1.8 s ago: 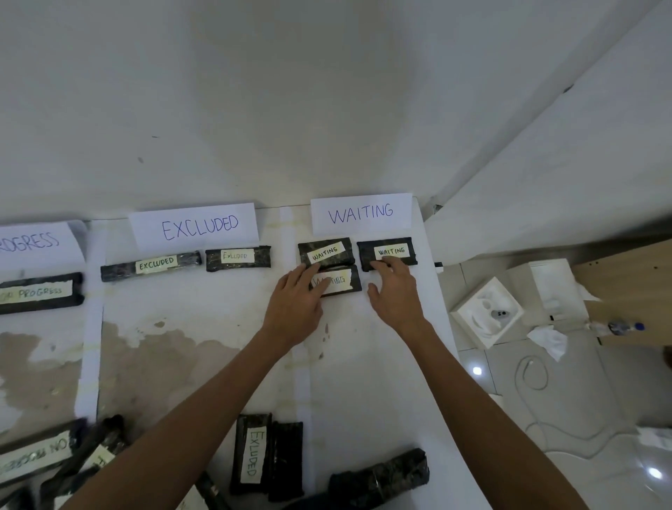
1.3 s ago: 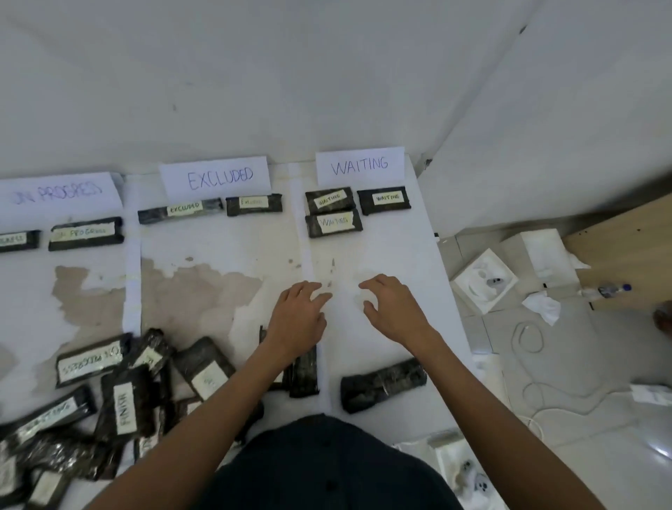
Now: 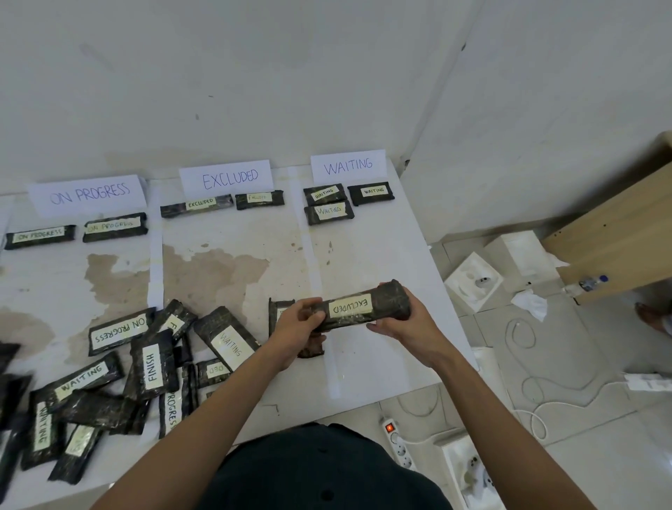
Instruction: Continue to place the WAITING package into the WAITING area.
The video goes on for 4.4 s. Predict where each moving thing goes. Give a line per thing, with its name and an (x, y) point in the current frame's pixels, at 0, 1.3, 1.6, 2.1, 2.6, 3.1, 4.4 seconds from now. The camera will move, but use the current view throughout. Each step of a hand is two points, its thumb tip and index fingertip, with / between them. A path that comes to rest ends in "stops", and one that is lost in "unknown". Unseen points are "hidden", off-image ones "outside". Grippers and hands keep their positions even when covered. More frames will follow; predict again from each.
thick rounded black EXCLUDED package: (357, 306) (275, 260) (259, 224) (260, 220) (259, 213) stops
large thick black WAITING package: (231, 344) (231, 344) (231, 344) (231, 344) (231, 344) (231, 344) (303, 275)
left hand: (321, 313)/(323, 302) (251, 255)/(251, 256) (231, 231)/(225, 222) (236, 228)/(227, 214) (235, 230)/(228, 216) (219, 296)/(221, 281) (280, 288)/(281, 252)
right hand: (374, 324)/(375, 292) (286, 268)/(276, 237) (274, 227)/(263, 206) (272, 222)/(261, 202) (275, 223)/(269, 202) (261, 281)/(254, 263) (321, 294)/(304, 257)

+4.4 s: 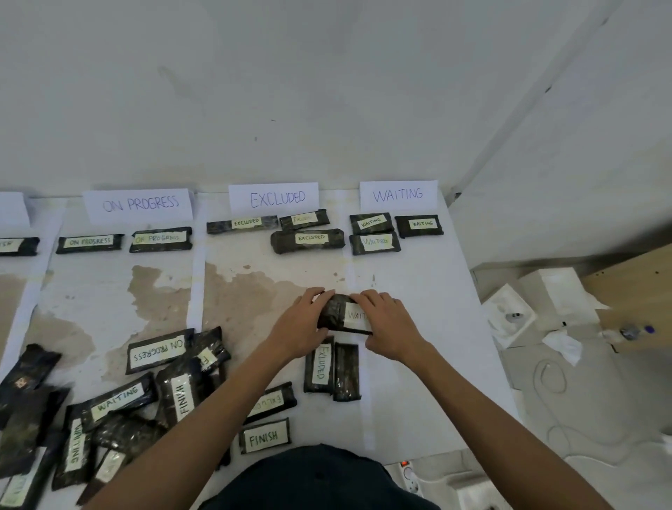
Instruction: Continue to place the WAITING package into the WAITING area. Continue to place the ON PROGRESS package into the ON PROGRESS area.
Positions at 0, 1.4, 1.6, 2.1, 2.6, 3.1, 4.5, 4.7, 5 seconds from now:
large thick black WAITING package: (352, 314) (432, 249) (432, 249) (438, 246) stops
small black ON PROGRESS package: (346, 371) (346, 371) (346, 371) (346, 371) (346, 371) (346, 368) (324, 363) (293, 358) (220, 348)
left hand: (327, 326)/(331, 287) (367, 266)/(377, 244) (367, 266)/(377, 246) (372, 275)/(379, 259) (329, 346)/(337, 325) (318, 381)/(321, 346) (301, 369)/(304, 363) (284, 375)/(266, 343) (217, 367)/(212, 326)
right hand: (368, 337)/(354, 295) (449, 261)/(430, 233) (448, 259)/(430, 232) (438, 266)/(427, 241) (394, 326)/(383, 300) (344, 389)/(343, 338) (333, 380)/(325, 345) (306, 373)/(297, 339) (229, 364)/(221, 325)

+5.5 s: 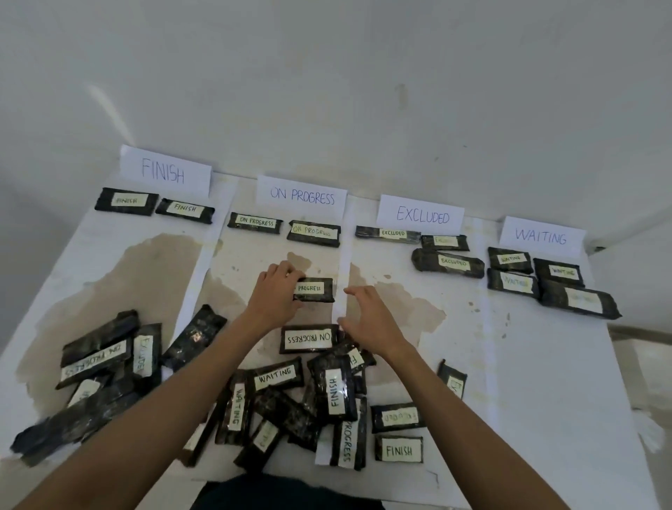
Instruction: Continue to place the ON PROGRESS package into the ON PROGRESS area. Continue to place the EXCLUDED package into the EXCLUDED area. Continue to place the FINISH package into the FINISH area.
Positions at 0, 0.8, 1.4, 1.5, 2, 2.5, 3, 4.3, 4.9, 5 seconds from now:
small black ON PROGRESS package: (308, 289) (307, 268) stops
flat black package labeled EXLUDED: (452, 382) (452, 382) (452, 382) (452, 382) (442, 392) (434, 382) (404, 318) (380, 259) stops
glossy black FINISH package: (354, 358) (354, 358) (354, 358) (354, 358) (354, 358) (354, 358) (354, 358) (354, 358) (346, 349) (343, 343)
left hand: (303, 301)/(303, 272) (301, 279)/(303, 255) (353, 302)/(364, 291) (372, 316)/(384, 306) (427, 377)/(457, 364) (426, 364)/(424, 365) (387, 309)/(386, 306) (353, 293)/(356, 281) (333, 352)/(334, 327) (333, 345)/(334, 320)
right hand: (340, 316)/(346, 287) (358, 302)/(360, 288) (401, 318)/(393, 306) (421, 329)/(412, 317) (468, 395)/(472, 384) (446, 392)/(451, 376) (412, 338)/(418, 304) (380, 293)/(375, 270) (356, 352)/(358, 341) (356, 343)/(356, 334)

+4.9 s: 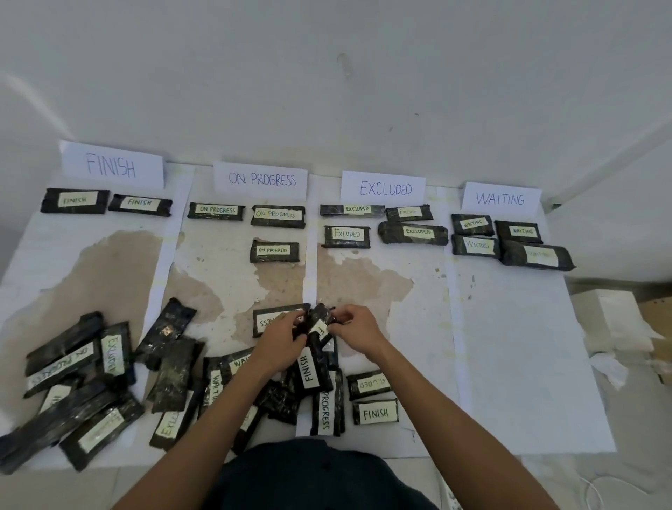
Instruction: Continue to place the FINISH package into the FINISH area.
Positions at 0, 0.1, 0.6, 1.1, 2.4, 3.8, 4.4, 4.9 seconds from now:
glossy black FINISH package: (318, 328) (315, 323) (297, 318) (259, 310) (131, 239) (124, 232) stops
black FINISH package with an orange mark on its back: (165, 331) (165, 331) (165, 331) (165, 331) (165, 331) (177, 320) (174, 301) (167, 324)
left hand: (305, 333)/(305, 309) (304, 327)/(304, 302) (276, 314)/(279, 311) (242, 317)/(243, 317) (112, 253)/(118, 223) (186, 330)/(170, 307) (186, 307)/(174, 282) (151, 316)/(160, 300)
right hand: (328, 330)/(330, 319) (327, 322)/(326, 313) (295, 303)/(300, 282) (266, 338)/(264, 288) (161, 261)/(164, 236) (191, 314)/(183, 299) (211, 307)/(208, 291) (190, 323)/(190, 310)

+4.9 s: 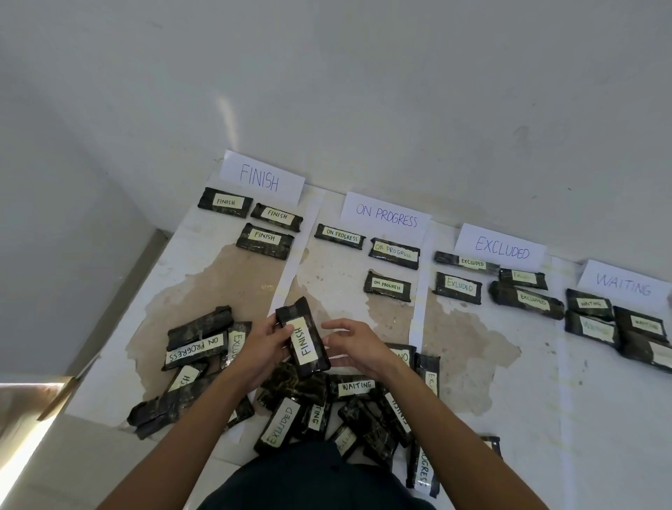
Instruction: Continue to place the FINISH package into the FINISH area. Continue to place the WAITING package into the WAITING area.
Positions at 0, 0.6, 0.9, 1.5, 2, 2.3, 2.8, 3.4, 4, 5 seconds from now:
black FINISH package with an orange mark on its back: (302, 338) (312, 337) (304, 342) (256, 260) (209, 232) stops
slim black WAITING package: (201, 326) (201, 326) (201, 326) (201, 326) (201, 326) (201, 326) (202, 327) (199, 319) (258, 333) (429, 369)
left hand: (292, 327)/(301, 314) (308, 334)/(313, 318) (278, 329)/(296, 328) (213, 257)/(208, 245) (198, 281)/(184, 255) (197, 282)/(184, 257) (185, 317)/(188, 300) (172, 329)/(179, 312) (229, 331)/(246, 318) (398, 379)/(415, 349)
right hand: (323, 342)/(320, 328) (334, 337)/(331, 333) (323, 354)/(326, 311) (270, 276)/(270, 245) (215, 245)/(220, 223) (217, 246)/(222, 225) (219, 328)/(206, 312) (229, 310)/(216, 300) (264, 353)/(255, 315) (443, 393)/(439, 356)

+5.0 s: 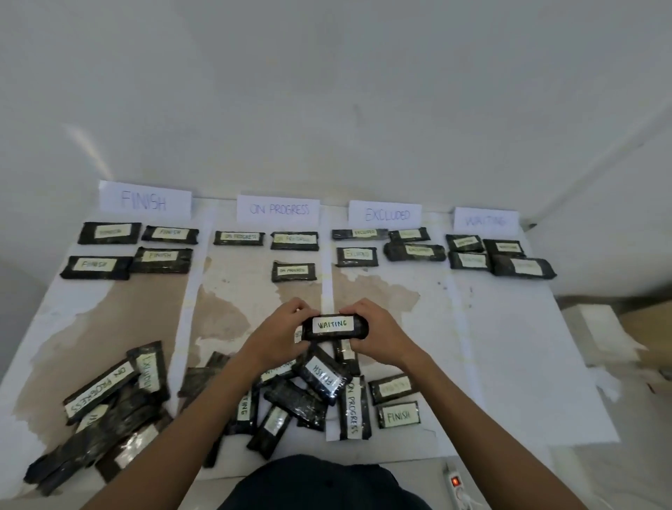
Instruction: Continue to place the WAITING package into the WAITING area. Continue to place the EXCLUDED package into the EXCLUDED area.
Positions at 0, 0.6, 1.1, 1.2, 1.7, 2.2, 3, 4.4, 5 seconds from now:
slim black WAITING package: (335, 326) (459, 308) (474, 285) stops
small black package with faint EXCLUDED label: (394, 387) (394, 387) (394, 387) (394, 387) (394, 387) (400, 388) (416, 362) (425, 275) (432, 273)
left hand: (309, 343)/(319, 312) (427, 310)/(427, 292) (440, 300)/(439, 286) (439, 300)/(438, 287) (433, 311)/(432, 299) (394, 375)/(394, 359) (412, 367)/(410, 362) (385, 298)/(387, 284) (348, 338)/(338, 321)
right hand: (349, 342)/(340, 313) (482, 317)/(472, 296) (496, 287)/(484, 272) (495, 289)/(483, 273) (473, 314)/(461, 294) (421, 384)/(403, 362) (429, 347)/(433, 327) (424, 287)/(417, 273) (406, 312)/(394, 296)

